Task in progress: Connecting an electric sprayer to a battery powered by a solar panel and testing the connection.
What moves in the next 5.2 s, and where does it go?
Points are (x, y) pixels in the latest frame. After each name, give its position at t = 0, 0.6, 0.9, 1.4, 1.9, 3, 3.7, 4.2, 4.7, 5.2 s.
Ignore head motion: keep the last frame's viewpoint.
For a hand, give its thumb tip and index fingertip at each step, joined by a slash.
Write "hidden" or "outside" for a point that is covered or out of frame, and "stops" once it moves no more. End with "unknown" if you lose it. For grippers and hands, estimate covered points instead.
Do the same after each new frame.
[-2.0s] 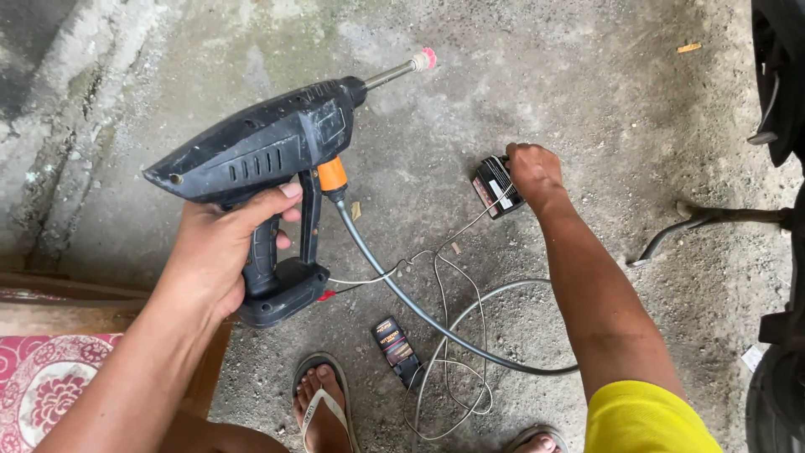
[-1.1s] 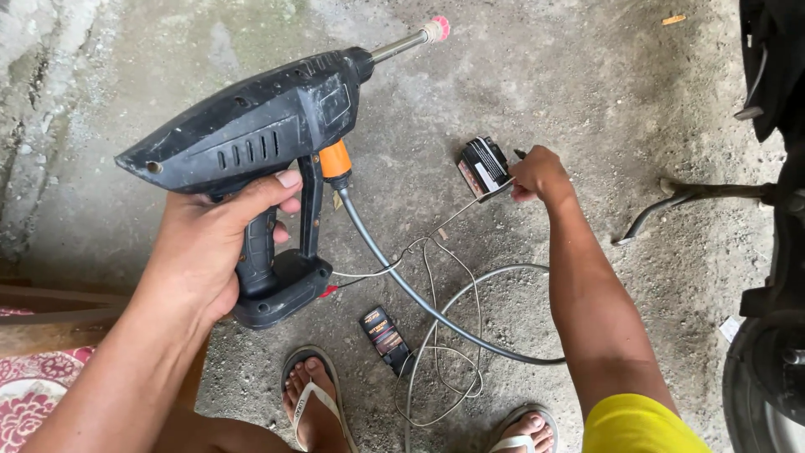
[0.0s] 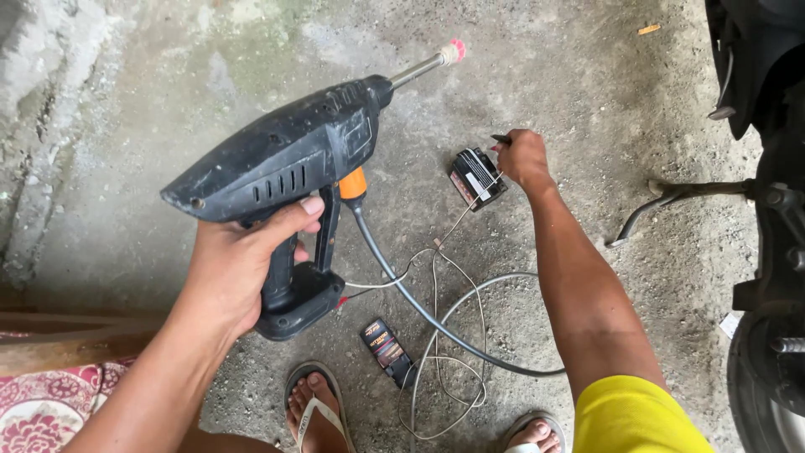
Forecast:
white power lead with red and black alligator clips: (493, 181) (497, 183) (494, 183) (506, 156) (496, 156) (506, 151) (509, 150) stops
left hand: (315, 210)/(304, 192) (313, 214)/(303, 198) (319, 217)/(309, 199) (312, 213)/(303, 198) (318, 212)/(307, 196) (328, 221)/(317, 208) (320, 210)/(311, 196) (319, 208)/(309, 191) (322, 208)/(310, 193) (327, 208)/(315, 191)
right hand: (498, 144)/(503, 146) (503, 150)/(509, 148) (498, 151)/(504, 150) (521, 129)/(519, 136) (519, 148)/(520, 153) (513, 161)/(518, 164) (517, 157)/(520, 159) (516, 158)/(517, 163) (513, 163)/(518, 174) (518, 163)/(521, 172)

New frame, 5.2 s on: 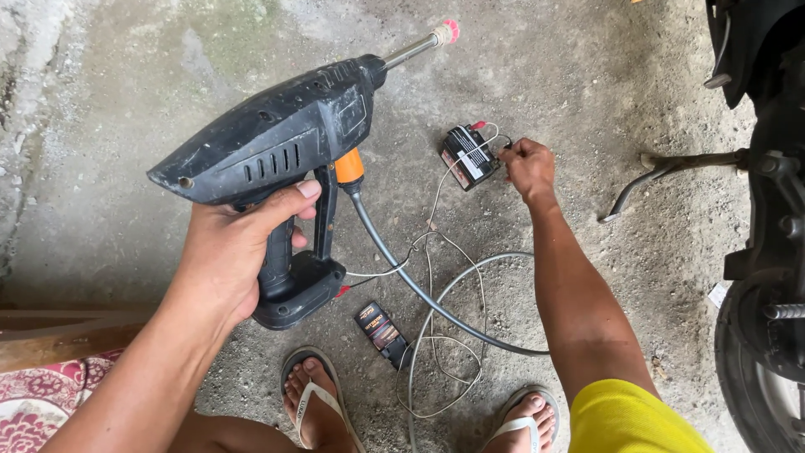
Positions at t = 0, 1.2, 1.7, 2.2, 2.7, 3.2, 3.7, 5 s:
black electric sprayer gun: (282, 141) (307, 103) (362, 122) (344, 150) (311, 181) (259, 260) (269, 244) outside
white power lead with red and black alligator clips: (496, 137) (447, 215) stops
left hand: (311, 192)/(298, 175) (311, 67)/(323, 94) (376, 69)/(380, 80) (342, 112)/(348, 122) (299, 150)/(307, 161) (228, 234)/(244, 238) (229, 232)/(249, 238) unknown
right hand: (501, 152)/(505, 161) (390, 204)/(398, 190) (462, 121)/(472, 113) (399, 185)/(407, 173) (364, 204)/(369, 190) (290, 276)/(297, 256) (294, 293)/(304, 275) unknown

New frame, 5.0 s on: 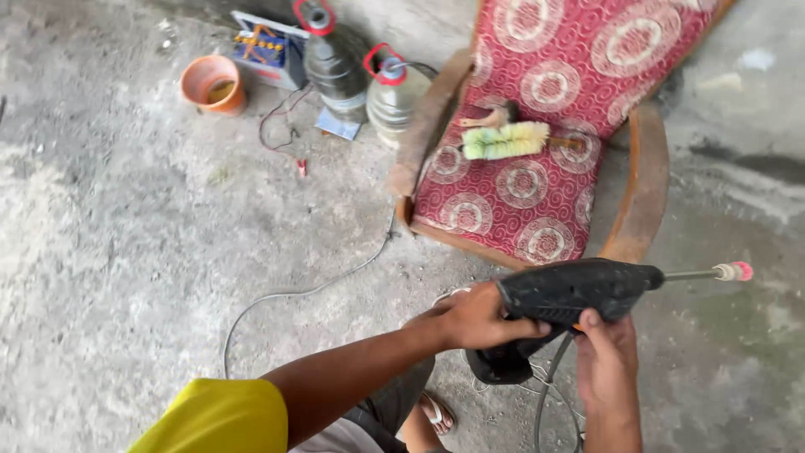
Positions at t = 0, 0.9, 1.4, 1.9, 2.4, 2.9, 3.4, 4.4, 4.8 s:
black electric sprayer gun: (572, 299) (496, 210) (493, 190) (482, 181) (501, 165) (542, 189) (542, 189) hidden hidden
solar panel cord with red and black leads: (283, 123) (283, 123) (283, 123) (283, 123) (283, 123) (283, 123) (283, 123) (283, 123) (303, 108)
left hand: (544, 334)/(553, 294) (298, 182)/(307, 165) (333, 147)/(341, 125) (412, 131)/(424, 90) (417, 120)/(427, 77) (348, 130)/(347, 104) (204, 118)/(197, 107) (242, 70)/(233, 58) (263, 55)/(255, 46)
right hand: (587, 311)/(598, 283) (455, 167)/(475, 173) (476, 138)/(495, 151) (473, 142)/(486, 152) (487, 126)/(513, 131) (389, 84)/(406, 79) (281, 108)/(292, 113) (286, 93)/(299, 96) (287, 82)/(302, 83)

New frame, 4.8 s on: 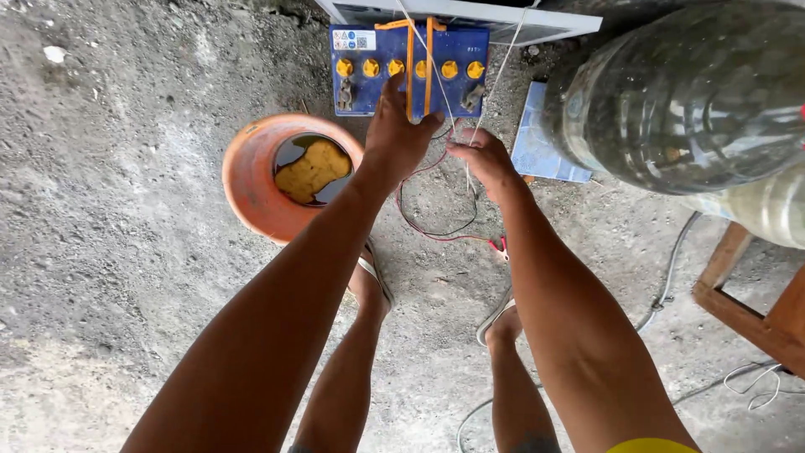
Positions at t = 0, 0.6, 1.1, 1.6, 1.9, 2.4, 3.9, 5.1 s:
blue battery with yellow caps and orange handle: (410, 70) (410, 70) (410, 70) (410, 70) (410, 70) (519, 77) (590, 343) hidden
small white-framed solar panel: (459, 18) (459, 18) (505, 25) outside outside (531, 3) (571, 37) (417, 135)
solar panel cord with red and black leads: (463, 189) (511, 195) (541, 177) (538, 160) (517, 167) (515, 167) (432, 273) (432, 273)
left hand: (440, 116)/(402, 75) (454, 113)/(415, 71) (442, 120)/(428, 103) (441, 131)/(430, 117) (439, 126)/(432, 114) (433, 48)/(416, 23) (438, 50)/outside outside
right hand: (448, 146)/(463, 134) (644, 67)/(617, 66) outside outside outside (598, 44)/(610, 24) (565, 316)/(573, 341) outside

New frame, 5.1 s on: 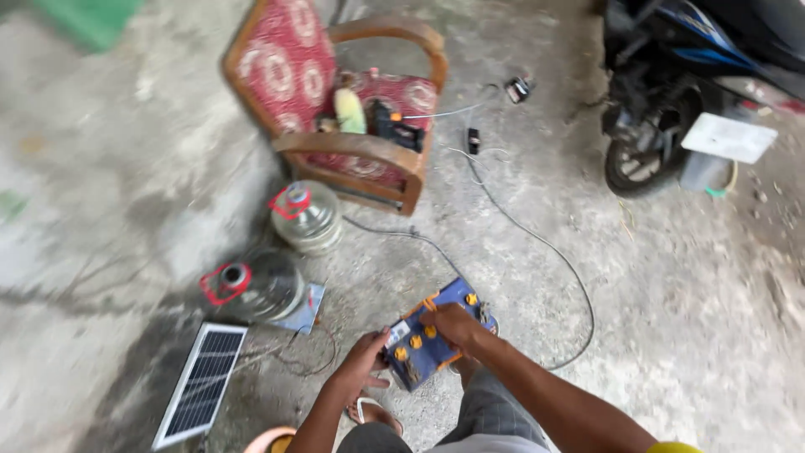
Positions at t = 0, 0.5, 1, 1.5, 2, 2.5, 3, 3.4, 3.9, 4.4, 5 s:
white power lead with red and black alligator clips: (516, 86) (516, 86) (516, 86) (516, 86) (516, 86) (516, 86) (516, 86) (511, 57) (512, 55) (517, 42) (509, 38)
blue battery with yellow caps and orange handle: (434, 333) (596, 266) (639, 150) (576, 73) (536, 3) outside outside stops
left hand: (387, 329)/(388, 332) (527, 283)/(499, 279) (558, 147)/(542, 140) (537, 63)/(526, 59) (509, 22)/(502, 16) outside outside outside stops
right hand: (424, 317)/(430, 329) (556, 289)/(552, 295) (605, 188)/(600, 195) (554, 120)/(554, 128) (514, 56)/(514, 58) (484, 11)/(487, 13) (539, 23)/(534, 22) (518, 29)/(522, 33) (519, 32)/(524, 35) (521, 25)/(524, 24) (521, 13)/(523, 14)

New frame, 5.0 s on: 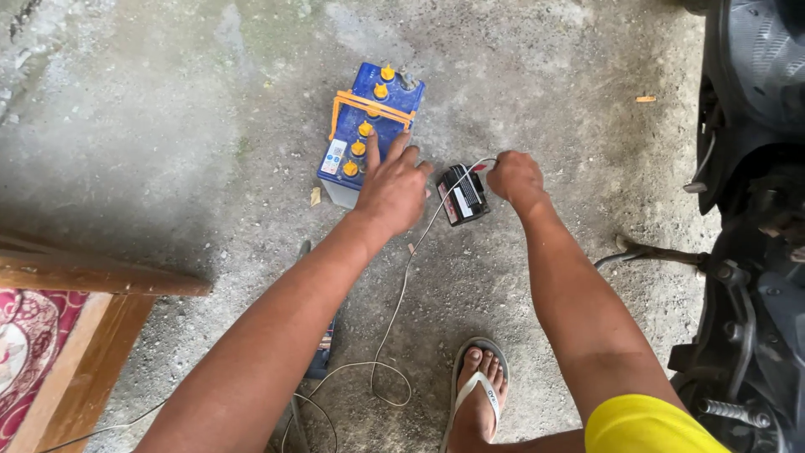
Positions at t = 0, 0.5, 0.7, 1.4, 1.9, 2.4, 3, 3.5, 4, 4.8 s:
white power lead with red and black alligator clips: (485, 161) (504, 182) (505, 148) (405, 143) (380, 171) (359, 151) (346, 164) (347, 162) (351, 155) (409, 113)
left hand: (424, 192)/(429, 167) (407, 173)/(412, 152) (383, 137)/(390, 110) (360, 230)/(357, 205) (341, 254)/(334, 231) (288, 218)/(289, 197) (312, 197)/(319, 186) (320, 212)/(324, 202) (333, 206)/(336, 197) (382, 159)/(378, 156)
right hand: (494, 174)/(500, 172) (501, 186)/(512, 188) (507, 150)/(516, 151) (396, 140)/(401, 148) (372, 168)/(376, 178) (346, 153)/(349, 160) (344, 177)/(349, 183) (346, 175)/(353, 182) (349, 170)/(358, 176) (401, 124)/(408, 131)

